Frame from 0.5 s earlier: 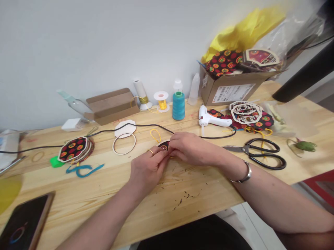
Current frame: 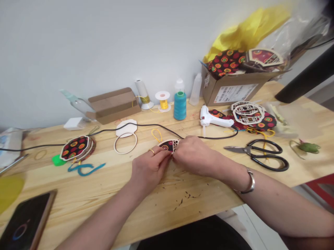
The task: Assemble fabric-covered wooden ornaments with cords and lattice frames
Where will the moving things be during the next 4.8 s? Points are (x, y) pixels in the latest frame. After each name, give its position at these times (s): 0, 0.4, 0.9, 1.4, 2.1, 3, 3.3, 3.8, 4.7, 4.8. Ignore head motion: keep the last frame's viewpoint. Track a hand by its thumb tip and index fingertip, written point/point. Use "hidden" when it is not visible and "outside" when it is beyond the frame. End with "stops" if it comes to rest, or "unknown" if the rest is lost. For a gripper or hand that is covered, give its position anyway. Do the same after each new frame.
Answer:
fan-shaped fabric and wood lattice ornament with yellow cord: (169, 147) (169, 146) (169, 146) (168, 144) (165, 155) (163, 155) (163, 156) (163, 157) (165, 155) (166, 155)
left hand: (168, 155)/(171, 153) (168, 155)/(171, 153) (168, 155)/(171, 153) (166, 153)/(169, 152) (161, 148)/(162, 148) (159, 144)/(158, 147) (160, 145)/(159, 147) (162, 147)/(161, 147) (165, 150)/(167, 150) (165, 150)/(167, 150)
right hand: (179, 155)/(184, 161) (179, 155)/(180, 160) (175, 153)/(178, 156) (176, 150)/(177, 154) (170, 147)/(167, 150) (170, 138)/(166, 140) (161, 148)/(161, 148) (164, 145)/(161, 149) (165, 149)/(157, 150) (165, 148)/(161, 150)

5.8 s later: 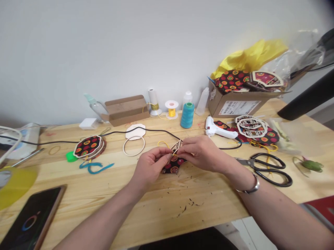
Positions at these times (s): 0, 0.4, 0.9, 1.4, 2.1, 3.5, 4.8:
fan-shaped fabric and wood lattice ornament with yellow cord: (174, 157) (174, 153) (173, 152) (173, 151) (170, 144) stops
left hand: (174, 155)/(173, 153) (174, 158)/(177, 156) (176, 162)/(178, 157) (174, 164)/(175, 157) (168, 156)/(170, 150) stops
right hand: (179, 154)/(177, 157) (181, 155)/(178, 158) (181, 156)/(183, 159) (180, 156)/(184, 159) (173, 153)/(174, 157) (178, 142)/(176, 150) (175, 153)/(173, 156)

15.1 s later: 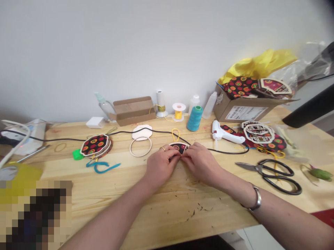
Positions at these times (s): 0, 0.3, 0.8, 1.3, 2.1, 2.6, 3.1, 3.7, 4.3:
black patterned fabric panel: (229, 131) (229, 131) (229, 131) (229, 131) (229, 131) (229, 131) (229, 131) (226, 130) (218, 134)
right hand: (183, 156)/(183, 160) (184, 155)/(184, 161) (184, 153)/(184, 159) (184, 153)/(183, 158) (183, 154)/(182, 157) (182, 153)/(183, 156) (185, 148)/(185, 151) (230, 136)/(224, 133) (226, 136)/(223, 130)

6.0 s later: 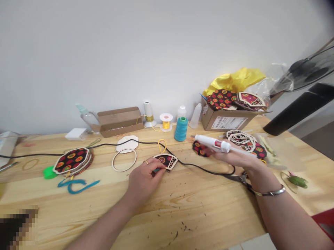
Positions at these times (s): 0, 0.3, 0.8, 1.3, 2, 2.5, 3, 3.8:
white hot glue gun: (213, 144) (211, 155) (196, 171) (196, 171) (194, 171) (192, 174) (193, 174) (194, 170)
right hand: (213, 153)/(210, 151) (207, 160)/(206, 162) (190, 178)/(195, 174) (189, 180)/(197, 176) (187, 180)/(196, 176) (185, 182)/(195, 177) (187, 179)/(195, 177) (188, 178)/(196, 175)

